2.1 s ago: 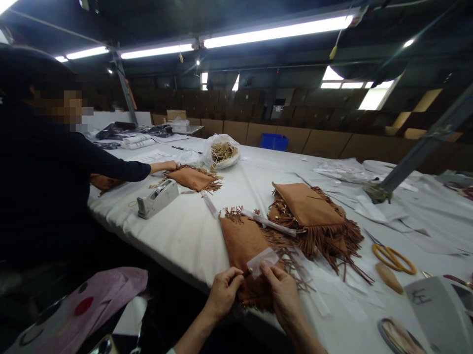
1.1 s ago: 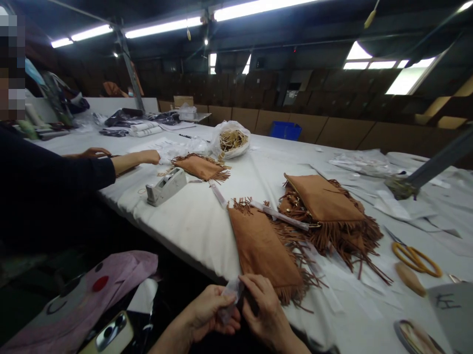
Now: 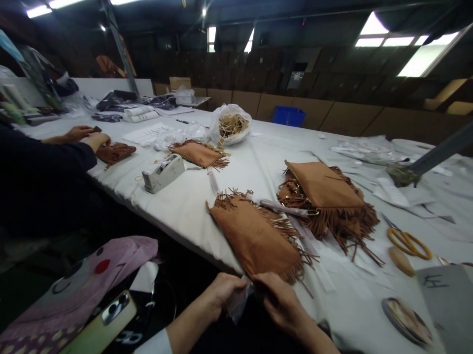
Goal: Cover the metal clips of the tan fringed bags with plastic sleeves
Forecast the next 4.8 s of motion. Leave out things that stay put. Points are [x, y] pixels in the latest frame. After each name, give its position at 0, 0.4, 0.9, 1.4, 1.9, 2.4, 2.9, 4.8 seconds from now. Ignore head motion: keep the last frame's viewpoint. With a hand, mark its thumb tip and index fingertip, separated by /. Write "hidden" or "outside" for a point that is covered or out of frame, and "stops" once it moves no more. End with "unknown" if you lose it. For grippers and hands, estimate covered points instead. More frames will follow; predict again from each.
left hand: [253, 279]/[247, 293] [251, 284]/[244, 291] [237, 269]/[238, 288] [247, 286]/[246, 300] [242, 302]/[249, 288] [221, 321]/[231, 309] [252, 292]/[247, 309] [242, 297]/[236, 304]
right hand: [269, 293]/[253, 279] [264, 301]/[262, 307] [248, 285]/[253, 304] [246, 287]/[248, 303] [250, 286]/[248, 300] [246, 287]/[247, 298] [248, 287]/[251, 304] outside

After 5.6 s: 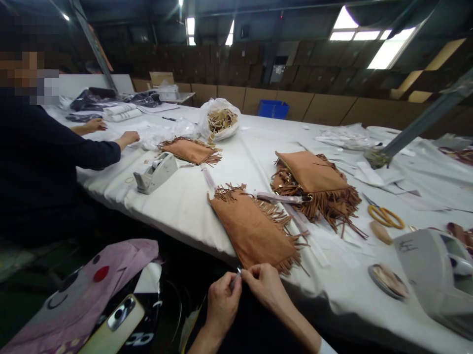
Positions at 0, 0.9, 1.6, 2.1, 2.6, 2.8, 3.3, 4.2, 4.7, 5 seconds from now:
tan fringed bag: [253, 230] [253, 231] [253, 235] [254, 236] [255, 238] [256, 238] [254, 238] [256, 240] [226, 209] [214, 197]
small translucent plastic sheet: [236, 281] [238, 277] [244, 295] [243, 293] [243, 290] [239, 287] [236, 295] [244, 297] hidden hidden
left hand: [239, 277]/[242, 283] [238, 273]/[241, 269] [242, 278]/[242, 283] [237, 281]/[241, 283] [243, 281]/[244, 281] [239, 281]/[240, 280] [240, 284]/[234, 297] [231, 277]/[229, 284] unknown
right hand: [244, 269]/[250, 286] [243, 274]/[243, 288] [248, 280]/[246, 289] [252, 280]/[258, 297] [250, 286]/[245, 306] [248, 287]/[239, 292] [246, 280]/[238, 287] [302, 263]/[294, 257] [324, 257]/[322, 252] [323, 257]/[322, 252]

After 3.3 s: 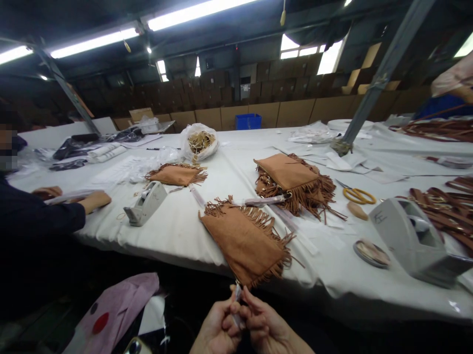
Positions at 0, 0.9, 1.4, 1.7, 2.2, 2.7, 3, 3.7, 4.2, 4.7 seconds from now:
tan fringed bag: [243, 244] [246, 245] [216, 223] [203, 214] [195, 180] stops
tan fringed bag: [285, 173] [285, 173] [285, 173] [285, 173] [285, 173] [287, 175] [271, 177] [255, 225] [247, 229] [247, 230]
long clear plastic strap sleeve: [265, 201] [265, 201] [265, 201] [265, 201] [273, 204] [267, 205] [237, 215] [235, 289] [221, 312] [229, 298]
left hand: [239, 293]/[235, 306] [229, 288]/[230, 296] unknown
right hand: [243, 286]/[236, 295] [288, 256]/[282, 253] [309, 246]/[308, 242] [309, 246]/[308, 242] [322, 197]/[324, 193] [303, 168]/[304, 168] [285, 167]/[284, 162] [266, 267]/[253, 259] [237, 265]/[231, 266] [238, 267]/[231, 267]

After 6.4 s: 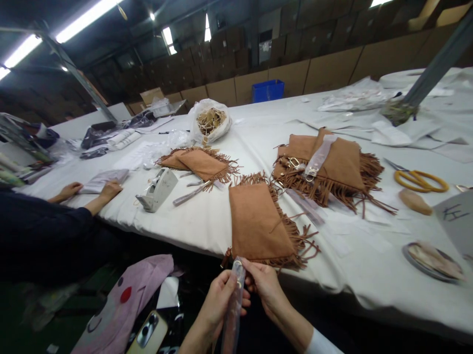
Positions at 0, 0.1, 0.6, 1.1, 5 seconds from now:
long clear plastic strap sleeve: [234, 305] [232, 303] [226, 306] [226, 294] hidden
left hand: [237, 274]/[243, 281] [235, 268]/[240, 277] [232, 267]/[234, 275] [231, 270]/[239, 280] unknown
right hand: [242, 257]/[241, 273] [243, 256]/[241, 274] [232, 261]/[236, 277] [229, 262]/[231, 273] [381, 303]/[376, 311]

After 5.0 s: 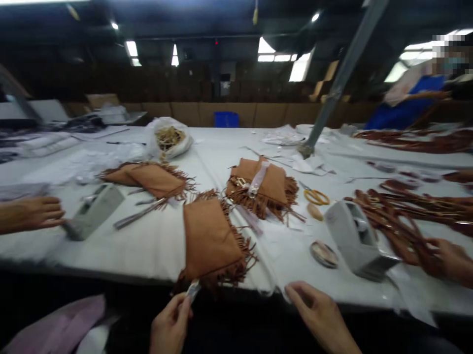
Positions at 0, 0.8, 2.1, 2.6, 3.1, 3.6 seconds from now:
tan fringed bag: hidden [207, 237] [208, 239] [207, 240] [207, 237] [210, 227]
long clear plastic strap sleeve: hidden [185, 301] [184, 296] [187, 301] [177, 338] [201, 316]
right hand: [288, 288]/[287, 296] [189, 284]/[193, 301] [204, 287]/[204, 297] [188, 288]/[194, 285] [187, 277]/[195, 284] [205, 265]/[209, 266]

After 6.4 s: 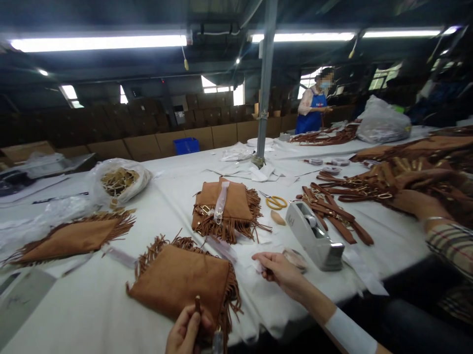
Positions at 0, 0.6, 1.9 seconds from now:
small translucent plastic sheet: [253, 265] hidden [270, 269]
right hand: [258, 255]/[255, 261] [303, 321]/[290, 326] [283, 282]/[290, 287]

